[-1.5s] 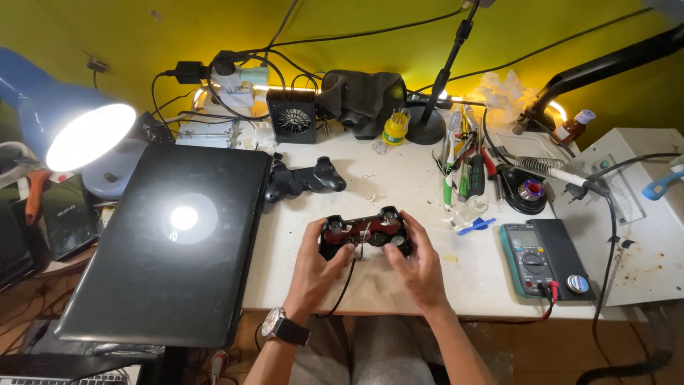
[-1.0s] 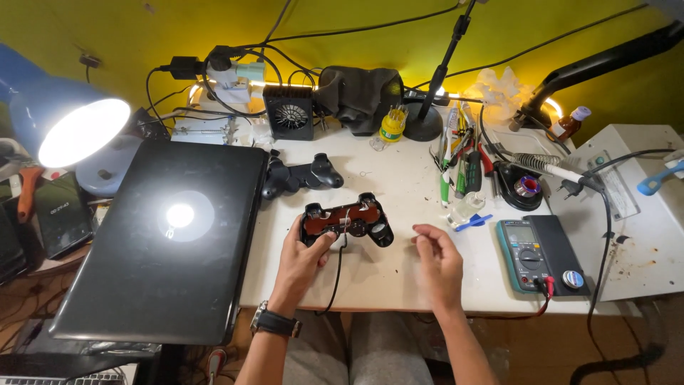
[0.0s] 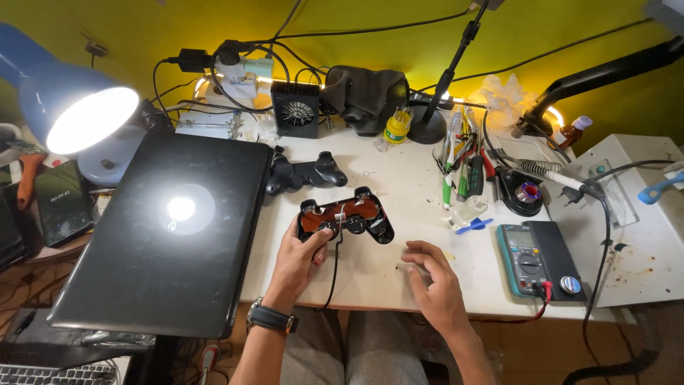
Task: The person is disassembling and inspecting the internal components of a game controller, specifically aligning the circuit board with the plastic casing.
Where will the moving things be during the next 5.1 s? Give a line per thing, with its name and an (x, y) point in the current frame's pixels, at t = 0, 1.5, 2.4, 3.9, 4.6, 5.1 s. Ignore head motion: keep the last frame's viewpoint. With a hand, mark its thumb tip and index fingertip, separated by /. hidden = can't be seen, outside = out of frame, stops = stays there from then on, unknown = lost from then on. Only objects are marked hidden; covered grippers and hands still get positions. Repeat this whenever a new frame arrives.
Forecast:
opened wired game controller with exposed circuit board: (343, 217) (348, 224) (356, 220) (354, 214) (358, 219) (354, 221)
left hand: (330, 230)/(321, 221) (333, 233)/(322, 215) (344, 229)/(327, 207) (339, 216)/(319, 191) (344, 223)/(321, 190) (343, 230)/(322, 202)
right hand: (412, 268)/(402, 261) (367, 229)/(383, 207) (367, 232)/(389, 204) (365, 228)/(392, 197) (369, 225)/(398, 203) (367, 233)/(391, 210)

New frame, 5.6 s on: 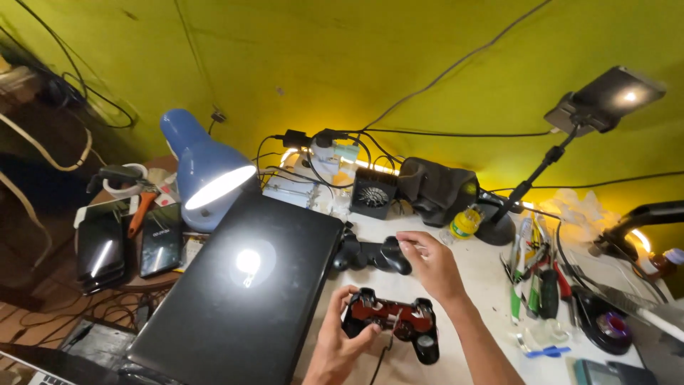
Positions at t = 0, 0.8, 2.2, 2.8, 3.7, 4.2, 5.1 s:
opened wired game controller with exposed circuit board: (392, 319) (392, 328) (427, 331) (422, 330) (431, 330) stops
small black trigger button: hidden hidden (445, 324) (445, 327) (457, 301) (409, 300) (406, 300)
left hand: (377, 324)/(360, 293) (376, 333)/(363, 305) (421, 339)/(411, 301) (421, 339)/(412, 302) (420, 335)/(405, 299) stops
right hand: (404, 244)/(396, 237) (378, 216)/(369, 218) (442, 331)/(459, 314) (441, 339)/(443, 319) (460, 308)/(448, 293) (413, 292)/(404, 291) (411, 298)/(403, 299)

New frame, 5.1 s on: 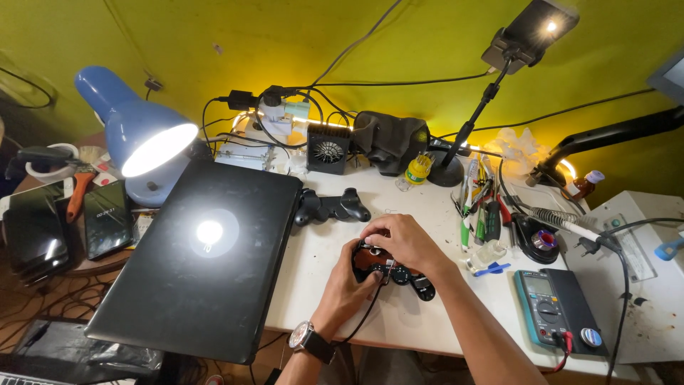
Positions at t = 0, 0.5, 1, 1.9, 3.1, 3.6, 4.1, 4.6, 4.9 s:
opened wired game controller with exposed circuit board: (388, 265) (387, 266) (387, 264) (387, 263) (390, 266) (364, 257) (366, 255) (374, 256) (383, 257)
small black trigger button: hidden hidden hidden hidden hidden hidden hidden (305, 180) (364, 181)
left hand: (378, 274)/(365, 241) (379, 274)/(365, 240) (376, 271)/(362, 239) (377, 273)/(358, 237) (378, 277)/(365, 234) (362, 269)/(366, 227) (363, 265)/(365, 232) (366, 267)/(364, 242) (369, 267)/(363, 239)
right hand: (367, 238)/(361, 241) (366, 240)/(362, 241) (365, 237)/(358, 234) (378, 226)/(368, 225) (381, 215)/(364, 219) (315, 175)/(294, 173) (306, 185)/(298, 184) (308, 179)/(310, 188) (364, 189)/(366, 180)

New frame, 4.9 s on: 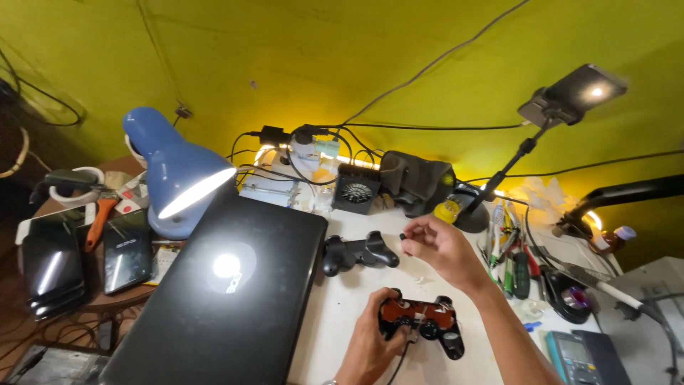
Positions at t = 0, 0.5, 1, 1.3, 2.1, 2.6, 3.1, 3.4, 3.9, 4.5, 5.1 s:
opened wired game controller with exposed circuit board: (420, 318) (426, 326) (429, 325) (433, 327) (429, 327) stops
small black trigger button: (394, 293) (400, 301) (403, 300) (407, 302) (403, 300) (404, 299) (405, 300) (405, 301) (389, 310) (405, 297) (404, 299)
small black trigger button: (403, 236) (508, 340) (515, 339) (490, 324) (451, 306) (451, 307) (451, 309) (452, 309) (463, 322) (456, 307) (453, 310)
left hand: (405, 328)/(397, 295) (414, 338)/(400, 303) (416, 337)/(401, 307) (420, 338)/(406, 306) (416, 336)/(401, 305) (416, 337)/(402, 306) (415, 337)/(402, 307) (416, 337)/(393, 295) (410, 333)/(402, 307) (416, 332)/(395, 296) (415, 335)/(406, 297)
right hand: (404, 246)/(405, 234) (525, 350)/(508, 330) (528, 357)/(513, 330) (497, 333)/(496, 328) (459, 306)/(451, 300) (457, 306)/(454, 306) (457, 308)/(450, 305) (459, 323)/(447, 301) (475, 330)/(457, 312) (450, 343)/(452, 295) (432, 351)/(445, 302)

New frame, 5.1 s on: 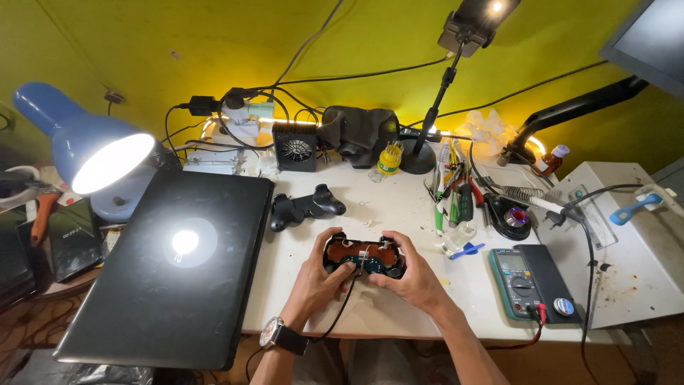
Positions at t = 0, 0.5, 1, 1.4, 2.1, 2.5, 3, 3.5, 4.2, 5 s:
opened wired game controller with exposed circuit board: (363, 256) (365, 256) (367, 257) (366, 256) (366, 254) (365, 249) (361, 242) stops
small black trigger button: (388, 240) (389, 239) (388, 238) (387, 237) (388, 235) (387, 232) (383, 223) (383, 223) (386, 226) (381, 227)
left hand: (349, 265)/(342, 234) (352, 265)/(339, 224) (353, 265)/(345, 238) (351, 258)/(339, 234) (348, 257)/(334, 234) (361, 272)/(331, 229) (359, 271)/(322, 228) (352, 287)/(298, 246) (346, 255)/(328, 224) (345, 252)/(325, 229)
right hand: (369, 278)/(383, 235) (374, 272)/(391, 232) (375, 271)/(387, 242) (376, 273)/(389, 233) (383, 260)/(392, 229) (381, 254)/(392, 227) (374, 249)/(393, 229) (375, 248)/(393, 228) (374, 255)/(392, 234) (374, 254)/(391, 236)

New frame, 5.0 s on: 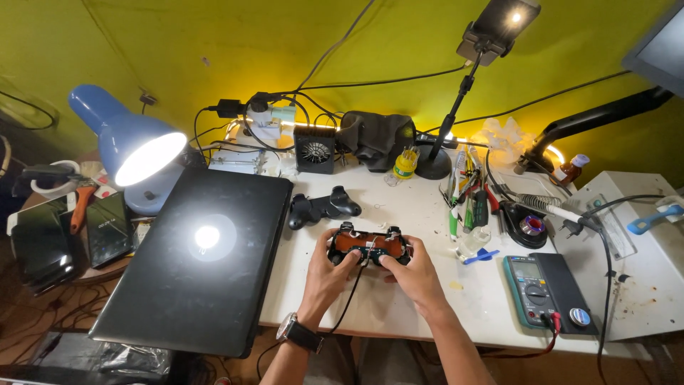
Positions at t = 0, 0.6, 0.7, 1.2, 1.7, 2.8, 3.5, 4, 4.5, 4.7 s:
opened wired game controller with exposed circuit board: (369, 245) (364, 246) (365, 245) (364, 243) (370, 244) (337, 253) (363, 258) (358, 257) (380, 255) (381, 258)
small black trigger button: (346, 226) (342, 228) (341, 229) (344, 226) (346, 223) (310, 234) (339, 235) (335, 236) (359, 231) (361, 234)
small black trigger button: (393, 230) (388, 229) (388, 228) hidden hidden (383, 233) (396, 244) (394, 247) (425, 234) (422, 236)
left hand: (358, 252)/(339, 230) (354, 252)/(335, 227) (353, 252)/(335, 226) (309, 244)/(329, 224) (332, 244)/(338, 230) (325, 255)/(308, 233) (350, 259)/(338, 238) (346, 259)/(332, 235) (368, 254)/(355, 231) (370, 255)/(357, 234)
right hand: (386, 255)/(403, 239) (377, 252)/(385, 223) (378, 252)/(385, 220) (379, 248)/(385, 227) (383, 249)/(393, 220) (402, 243)/(397, 231) (413, 256)/(391, 240) (402, 255)/(386, 248) (425, 241)/(427, 227) (422, 243)/(422, 232)

